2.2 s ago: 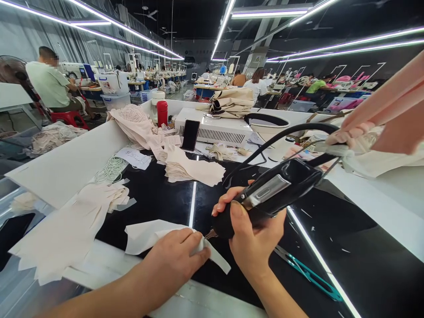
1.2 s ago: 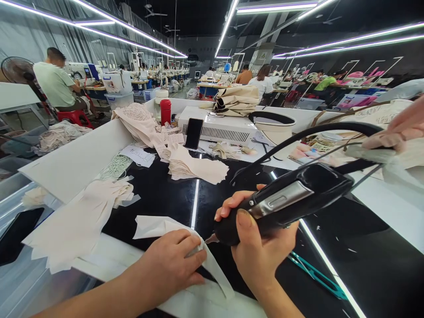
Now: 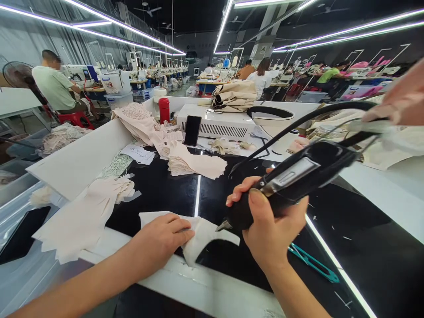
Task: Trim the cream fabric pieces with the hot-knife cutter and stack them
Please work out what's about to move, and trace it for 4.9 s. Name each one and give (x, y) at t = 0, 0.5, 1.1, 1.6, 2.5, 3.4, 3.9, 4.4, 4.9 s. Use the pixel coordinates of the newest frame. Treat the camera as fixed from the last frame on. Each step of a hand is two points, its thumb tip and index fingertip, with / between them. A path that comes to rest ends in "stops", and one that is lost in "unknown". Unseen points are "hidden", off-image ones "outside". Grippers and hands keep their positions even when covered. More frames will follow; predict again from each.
black hot-knife cutter: (286, 184) (328, 220) (309, 219) (309, 219) (304, 218) (284, 198) (273, 190) (280, 200) (282, 202)
cream fabric piece: (192, 234) (194, 228) (193, 229) (190, 231) (187, 227) (187, 226) (185, 225) (189, 231) (193, 233)
left hand: (172, 234)/(193, 236) (189, 241)/(194, 237) (189, 240)/(189, 248) (207, 258)/(216, 256) (206, 252)/(212, 245) (206, 251)/(212, 243) (206, 250)/(211, 244) (213, 270)/(207, 247) (203, 260)/(206, 242)
right hand: (248, 186)/(269, 178) (273, 220)/(293, 201) (260, 217)/(279, 211) (256, 219)/(277, 211) (254, 220)/(275, 200) (241, 201)/(258, 187) (235, 193)/(253, 180) (237, 204)/(256, 186) (238, 204)/(256, 187)

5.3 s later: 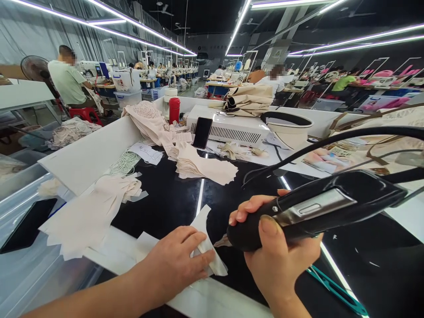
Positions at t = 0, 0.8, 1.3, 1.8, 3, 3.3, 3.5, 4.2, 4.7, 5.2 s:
black hot-knife cutter: (311, 211) (288, 203) (296, 208) (296, 210) (283, 188) (276, 184) (272, 184) (270, 184) (268, 183) (274, 190)
cream fabric piece: (200, 244) (198, 248) (194, 273) (195, 269) stops
left hand: (211, 270)/(212, 252) (216, 286)/(215, 257) (207, 247)/(208, 246) (201, 246)/(204, 245) (202, 246)/(206, 243) stops
right hand: (258, 207)/(280, 193) (243, 201)/(264, 192) (247, 208)/(267, 200) (250, 209)/(272, 195) (240, 188)/(261, 179) (236, 183)/(257, 178) (234, 184)/(256, 179) (232, 185)/(255, 180) (231, 185)/(253, 180) (236, 189)/(256, 186)

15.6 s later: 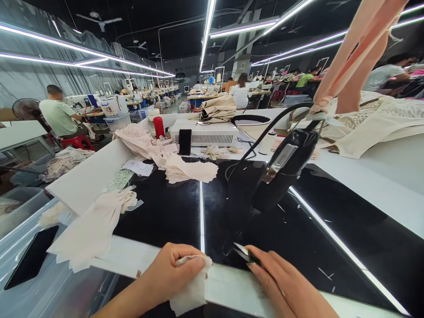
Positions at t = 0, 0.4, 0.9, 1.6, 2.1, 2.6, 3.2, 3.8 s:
cream fabric piece: (191, 284) (195, 276) (198, 274) (184, 261) (185, 246) (181, 241) (180, 223) (184, 199)
teal thread snips: (252, 257) (265, 234) (271, 236) (271, 236) (271, 236) (271, 236) (271, 236) hidden
left hand: (209, 256)/(210, 272) (205, 242)/(205, 255) (204, 238)/(203, 249) (183, 226)/(183, 237) (181, 235)/(178, 241) (174, 226)/(174, 235) (171, 212)/(172, 217) (168, 187)/(163, 194)
right hand: (252, 267)/(242, 250) (260, 244)/(259, 225) (203, 259)/(205, 273) (179, 272)/(178, 266) (178, 254)/(179, 252) (176, 254)/(175, 246) (182, 212)/(185, 221) (196, 198)/(203, 201)

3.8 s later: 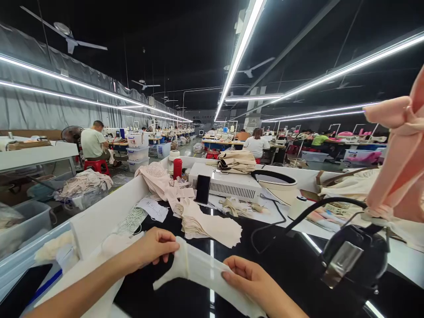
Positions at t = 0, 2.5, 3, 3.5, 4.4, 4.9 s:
cream fabric piece: (202, 269) (213, 226) stops
cream fabric piece: hidden (99, 282) (99, 278) outside outside outside
left hand: (185, 246)/(175, 253) (120, 252)/(119, 248) (115, 235)/(112, 243) (170, 271)/(162, 287) (212, 299)/(198, 315) (230, 301)/outside

